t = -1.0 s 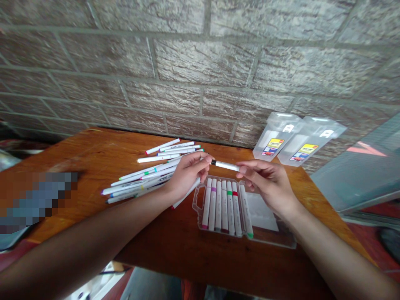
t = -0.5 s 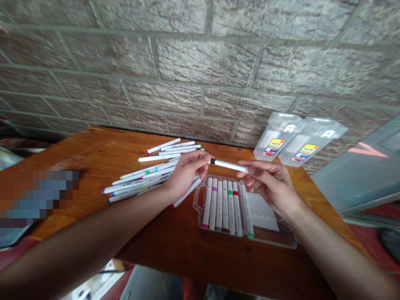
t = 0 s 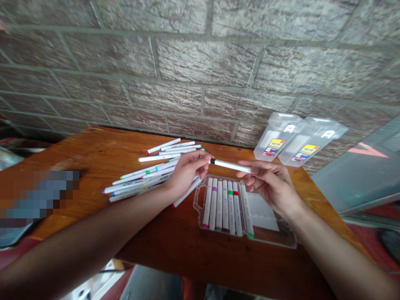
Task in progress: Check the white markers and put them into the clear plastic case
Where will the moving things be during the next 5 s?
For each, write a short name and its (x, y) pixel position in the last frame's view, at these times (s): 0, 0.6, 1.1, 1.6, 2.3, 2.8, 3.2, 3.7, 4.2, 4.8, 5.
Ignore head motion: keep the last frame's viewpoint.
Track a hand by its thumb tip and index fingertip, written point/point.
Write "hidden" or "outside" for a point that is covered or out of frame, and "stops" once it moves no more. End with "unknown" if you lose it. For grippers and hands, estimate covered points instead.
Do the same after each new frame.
white marker with black band: (225, 164) (225, 164) (229, 164) (239, 160) (241, 163) (240, 162) (238, 163) (233, 164) (234, 170) (236, 180) (235, 179)
left hand: (214, 158)/(213, 161) (214, 157)/(213, 161) (217, 158)/(218, 159) (219, 161)/(224, 156) (223, 166)/(227, 159) (222, 163)/(225, 161) (221, 164)/(222, 159) (222, 165)/(219, 163) (224, 168)/(218, 168) (225, 180)/(227, 181) (226, 182)/(227, 182)
right hand: (249, 171)/(241, 162) (253, 171)/(242, 162) (248, 162)/(244, 162) (254, 157)/(252, 158) (252, 157)/(250, 158) (255, 156)/(251, 157) (255, 157)/(251, 158) (250, 160)/(247, 163) (237, 171)/(236, 170) (228, 182)/(231, 185) (229, 180)/(231, 186)

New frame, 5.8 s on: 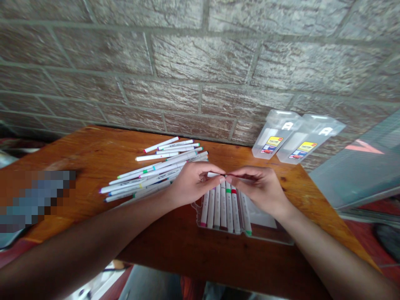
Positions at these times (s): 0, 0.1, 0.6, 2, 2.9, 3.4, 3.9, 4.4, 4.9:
white marker with black band: (231, 177) (231, 177) (228, 175) (217, 165) (216, 163) (216, 162) (218, 163) (230, 160) (236, 159)
left hand: (225, 179)/(227, 179) (226, 179)/(228, 179) (225, 174)/(227, 176) (213, 158)/(210, 163) (213, 157)/(208, 162) (212, 156)/(208, 161) (214, 158)/(210, 162) (219, 160)/(221, 158) (215, 162)/(224, 156)
right hand: (226, 180)/(225, 180) (226, 180)/(225, 180) (229, 176)/(229, 178) (237, 169)/(233, 165) (240, 168)/(232, 161) (241, 168)/(233, 158) (238, 168)/(231, 160) (245, 157)/(243, 157) (250, 156)/(249, 157)

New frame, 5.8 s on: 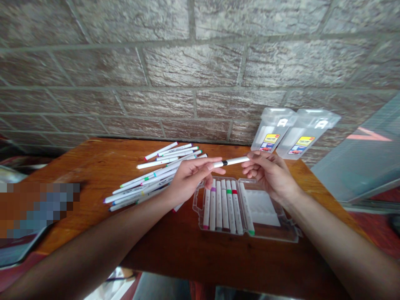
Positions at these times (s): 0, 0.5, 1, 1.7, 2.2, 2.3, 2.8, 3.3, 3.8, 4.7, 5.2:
white marker with black band: (234, 161) (231, 162) (229, 166) (232, 176) (230, 177) (230, 178) (230, 175) (229, 174) (228, 175) (223, 171) (218, 167)
left hand: (216, 165)/(223, 159) (216, 164)/(218, 161) (219, 168)/(217, 165) (223, 178)/(221, 179) (220, 180)/(221, 179) (221, 181)/(223, 180) (223, 178)/(222, 178) (222, 176)/(220, 176) (223, 176)/(222, 176) (220, 173)/(219, 173) (218, 168)/(215, 171)
right hand: (246, 156)/(246, 157) (244, 157)/(245, 160) (235, 167)/(237, 166) (224, 180)/(233, 183) (225, 180)/(231, 185) (225, 181)/(231, 185) (225, 178)/(228, 179) (228, 177)/(229, 175) (227, 178)/(228, 176) (230, 174)/(229, 170) (234, 168)/(229, 166)

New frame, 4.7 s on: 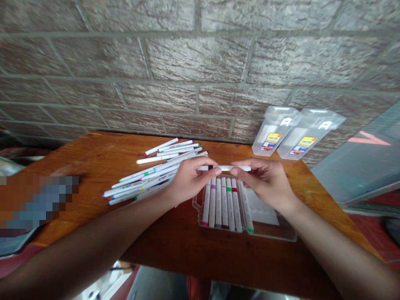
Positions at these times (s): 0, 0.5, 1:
right hand: (231, 171)/(230, 168) (236, 166)/(230, 163) (238, 166)/(230, 162)

